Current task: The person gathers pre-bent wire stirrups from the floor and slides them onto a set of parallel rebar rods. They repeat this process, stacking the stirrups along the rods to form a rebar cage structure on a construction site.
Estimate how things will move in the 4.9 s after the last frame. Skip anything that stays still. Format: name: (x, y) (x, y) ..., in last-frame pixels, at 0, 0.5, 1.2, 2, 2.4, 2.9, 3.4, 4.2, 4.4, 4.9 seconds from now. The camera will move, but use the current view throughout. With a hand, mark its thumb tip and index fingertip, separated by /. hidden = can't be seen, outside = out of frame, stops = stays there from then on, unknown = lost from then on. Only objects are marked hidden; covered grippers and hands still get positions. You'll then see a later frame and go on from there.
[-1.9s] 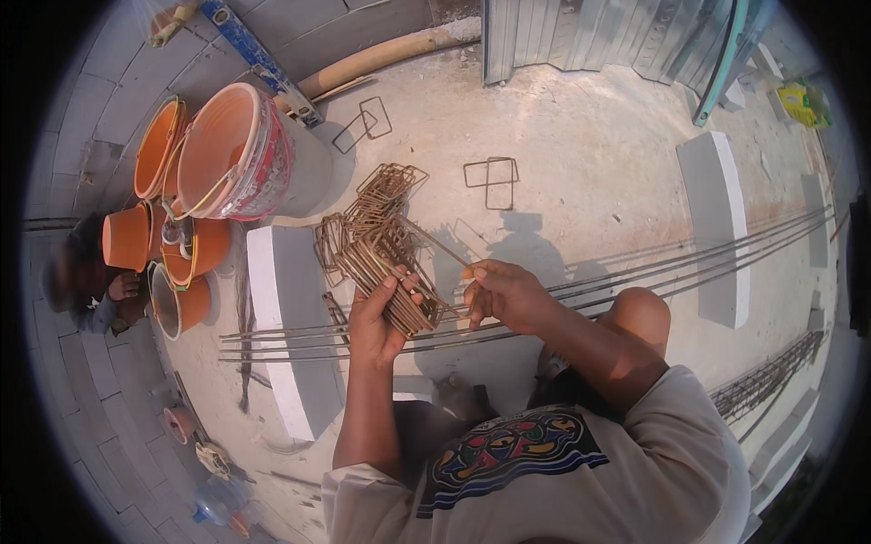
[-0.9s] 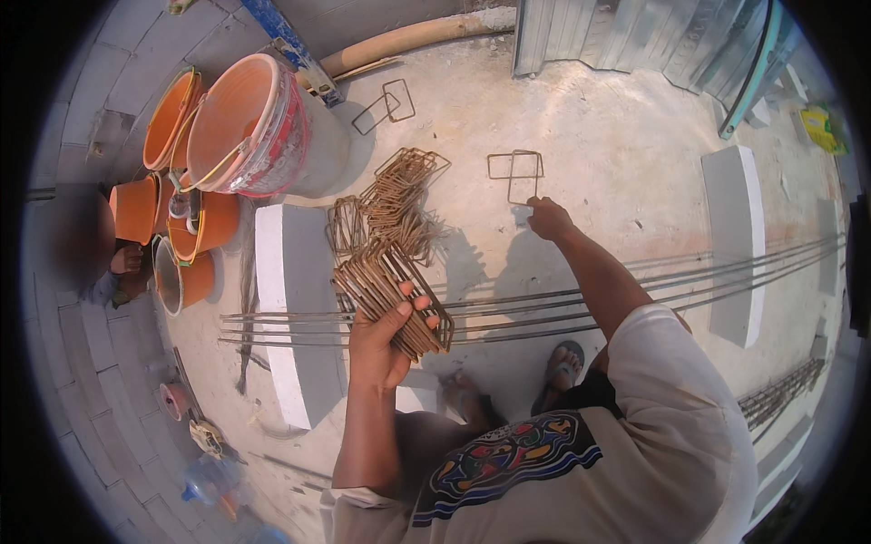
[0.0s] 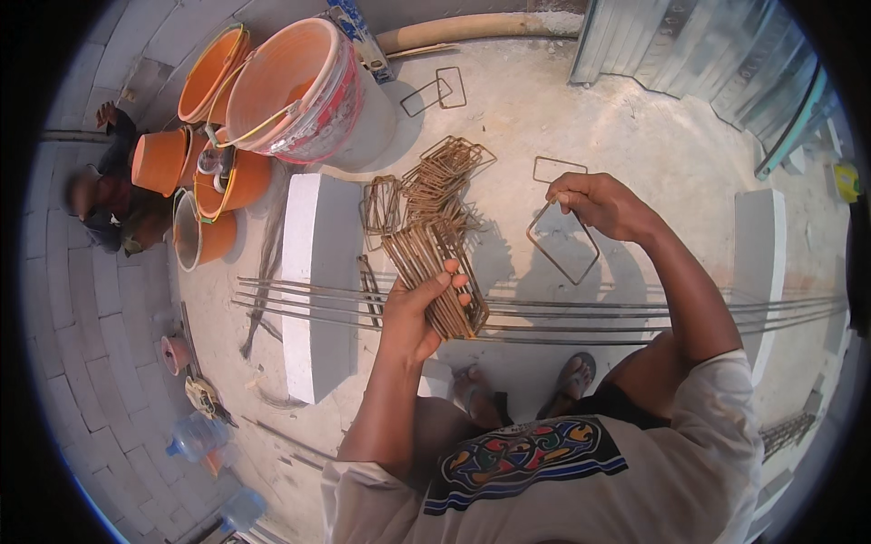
bundle of rusty wire stirrups: (435, 277) (444, 278) (443, 280) (425, 317) (471, 319) hidden hidden hidden hidden hidden
rectangular wire stirrup: (562, 241) (500, 274) (484, 297) hidden hidden hidden hidden hidden hidden hidden
rectangular wire stirrup: (559, 171) (559, 171) (559, 171) (560, 174) (579, 197) hidden hidden hidden hidden hidden
left hand: (444, 275)/(446, 261) (451, 281)/(456, 268) (463, 282)/(465, 264) (435, 337)/(428, 320) (480, 327)/(478, 317) unknown
right hand: (563, 196)/(556, 199) (502, 201)/(487, 211) (471, 238)/(484, 253) (581, 193)/(580, 190) (605, 208)/(605, 214) unknown

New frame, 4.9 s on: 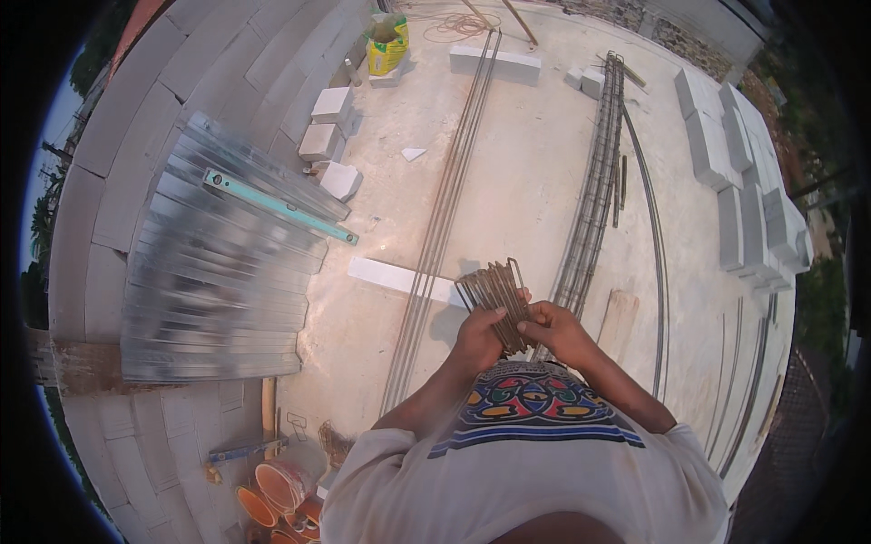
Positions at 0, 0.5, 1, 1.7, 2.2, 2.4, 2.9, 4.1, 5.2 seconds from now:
bundle of rusty wire stirrups: (495, 303) (562, 184) (599, 86) (564, 15) outside outside outside (501, 5) (499, 9)
pair of long hooked rebar rods: (440, 254) (440, 254) (440, 254) (440, 254) (440, 254) (440, 254) (440, 254) (493, 37) (494, 33)
left hand: (502, 306)/(519, 289) (574, 186)/(579, 188) (595, 80)/(604, 98) (565, 13)/(568, 23) outside outside (531, 34)/(526, 40) (501, 45)/(495, 45) (496, 40)/(493, 44)
right hand: (521, 324)/(520, 315) (577, 185)/(567, 193) (606, 79)/(591, 89) (571, 10)/(559, 16) outside outside outside (501, 1)/(498, 5) (497, 5)/(495, 9)

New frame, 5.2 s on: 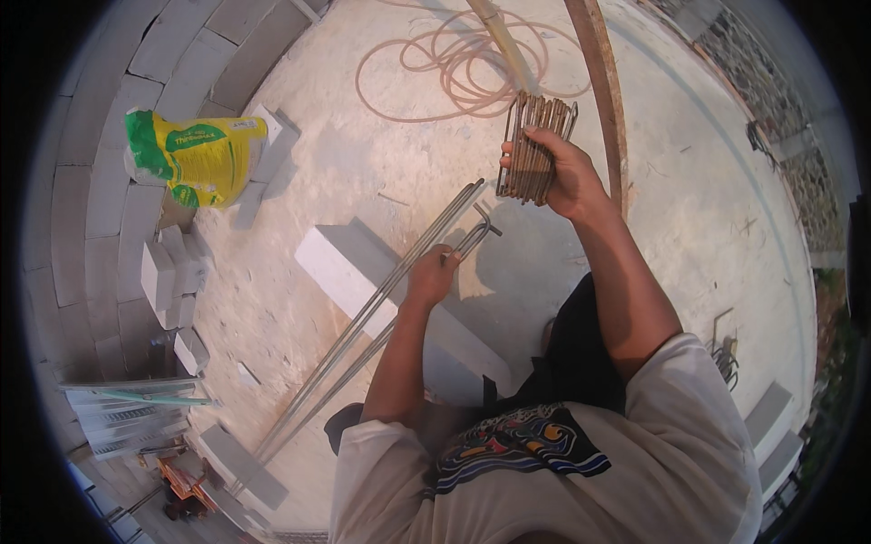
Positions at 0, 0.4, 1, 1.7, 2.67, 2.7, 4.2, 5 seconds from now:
bundle of rusty wire stirrups: (535, 148) (540, 148) (536, 175) (507, 198) (487, 222) (487, 220) (477, 226) (474, 222)
pair of long hooked rebar rods: (362, 316) (361, 319) (360, 322) (357, 328) stops
pair of long hooked rebar rods: (372, 348) (354, 367) stops
left hand: (457, 254)/(448, 253) (435, 244)/(423, 230) (432, 239)/(431, 236) (432, 244)/(430, 240) stops
right hand: (533, 130)/(520, 132) (537, 131)/(523, 134) (527, 162)/(525, 171) (500, 191)/(498, 201) (481, 210)/(478, 227) (481, 209)/(477, 227) (484, 198)/(473, 218) (495, 215)/(491, 219)

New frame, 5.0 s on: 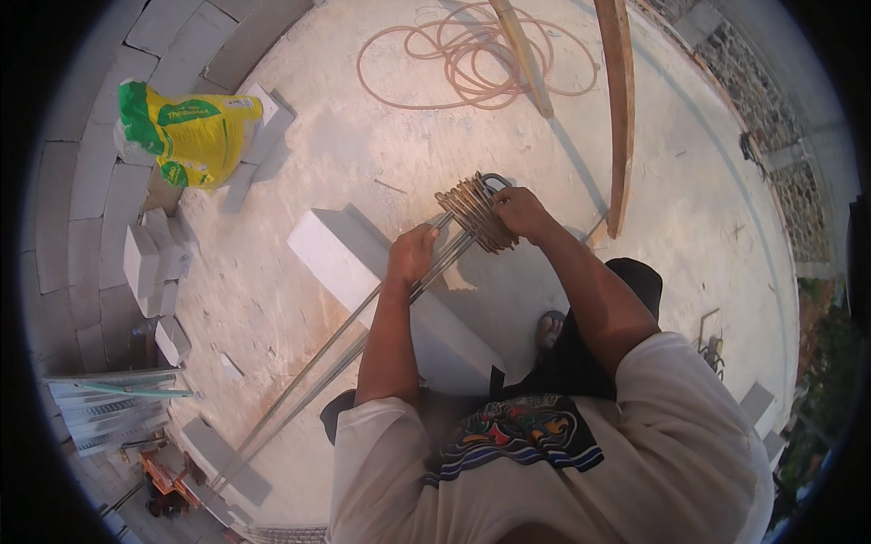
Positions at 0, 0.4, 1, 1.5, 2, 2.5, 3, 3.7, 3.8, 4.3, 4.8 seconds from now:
bundle of rusty wire stirrups: (478, 214) (477, 219) (469, 224) (453, 241) (435, 251) (443, 252) (416, 271) (406, 283) (406, 281) (413, 280) (416, 279)
pair of long hooked rebar rods: (348, 321) (350, 321) (349, 319) (342, 328) (333, 328) (329, 338) (325, 343) (325, 343) (325, 343) (325, 343) (333, 335)
left hand: (434, 232)/(431, 234) (435, 232)/(432, 234) (434, 229)/(429, 237) (430, 240)/(425, 240) (411, 256)/(403, 248) (382, 247)/(376, 249) (412, 282)/(416, 283) (400, 286)/(401, 279) (402, 283)/(403, 270) (418, 274)/(424, 264) (424, 272)/(429, 268)
right hand: (499, 207)/(494, 211) (497, 218)/(486, 209) (492, 237)/(475, 206) (474, 256)/(452, 230) (465, 267)/(462, 262) (457, 217)/(465, 214) (414, 271)/(425, 261) (400, 274)/(413, 272) (397, 270)/(409, 269) (405, 267)/(421, 268) (437, 255)/(448, 244)

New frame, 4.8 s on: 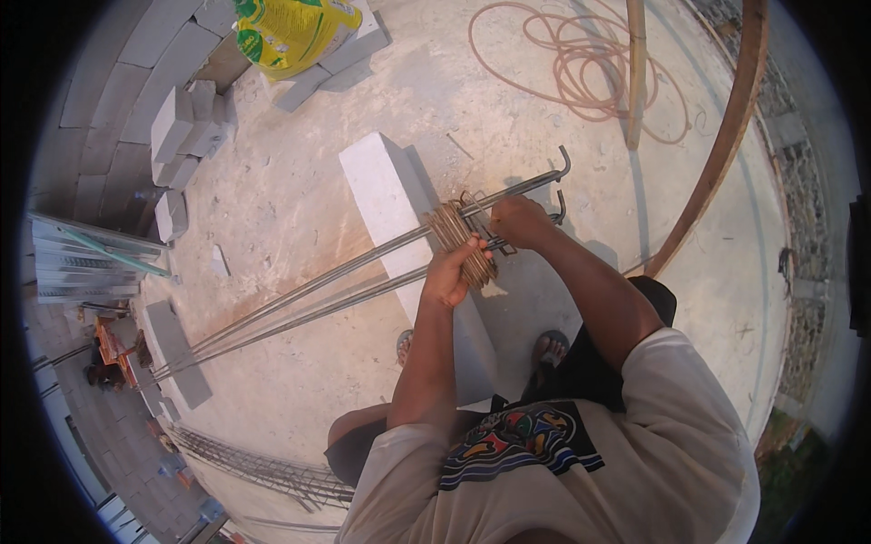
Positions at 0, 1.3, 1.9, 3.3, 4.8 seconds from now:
bundle of rusty wire stirrups: (461, 243) (458, 245) (451, 248) (321, 308) (327, 311)
pair of long hooked rebar rods: (347, 267) (346, 267) (341, 270) (342, 278) (246, 313)
pair of long hooked rebar rods: (355, 298) (354, 297) (351, 291) (353, 289) (369, 327)
left hand: (473, 239)/(477, 237) (473, 246)/(472, 241) (466, 246)/(466, 242) (326, 309)/(327, 307) (282, 310)/(267, 308)
right hand: (489, 229)/(503, 223) (497, 243)/(507, 237) (508, 238)/(510, 234) (511, 236)/(510, 231) (491, 291)/(501, 281)

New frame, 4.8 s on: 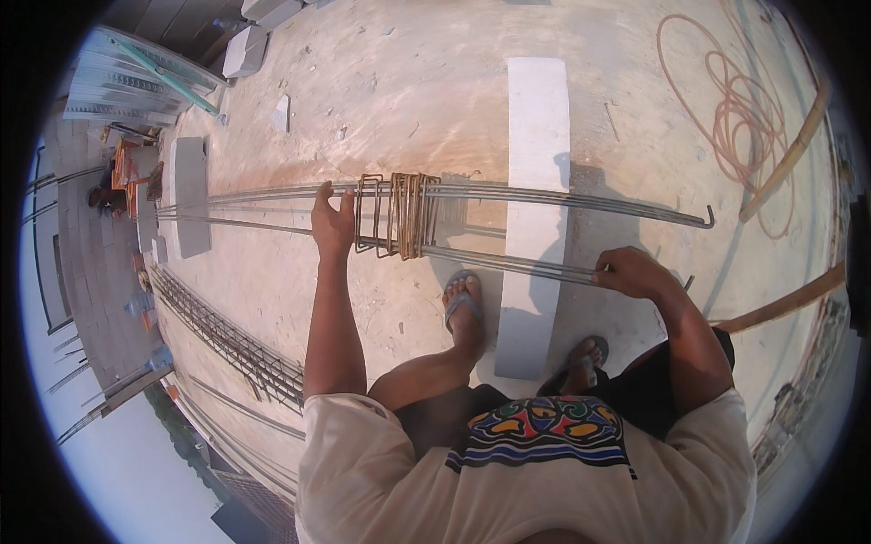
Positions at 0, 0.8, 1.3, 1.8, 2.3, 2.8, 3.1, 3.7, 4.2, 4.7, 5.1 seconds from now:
bundle of rusty wire stirrups: (401, 215) (323, 213) (313, 212) (313, 212) (313, 212) (313, 212) (313, 212) (313, 212) hidden hidden hidden
pair of long hooked rebar rods: (446, 254) (387, 246) (359, 242) (280, 200) stops
left hand: (350, 192)/(331, 183) (326, 213)/(314, 185) (339, 246)/(315, 237) (323, 510)/(322, 492) (245, 460)/(247, 442) (222, 449)/(228, 440) (217, 449)/(223, 439) (187, 442)/(195, 437) (153, 388)/(158, 390) (126, 335)/(131, 335) (144, 360)/(146, 361)
right hand: (596, 280)/(603, 274) (588, 282)/(594, 271) (576, 276)/(583, 266) (704, 444)/(707, 448) (603, 533)/(611, 520) (170, 449)/(194, 447) (285, 441)/(313, 442) (108, 218)/(115, 215) (141, 274)/(150, 272) (132, 256)/(137, 255) (109, 240)/(112, 239)

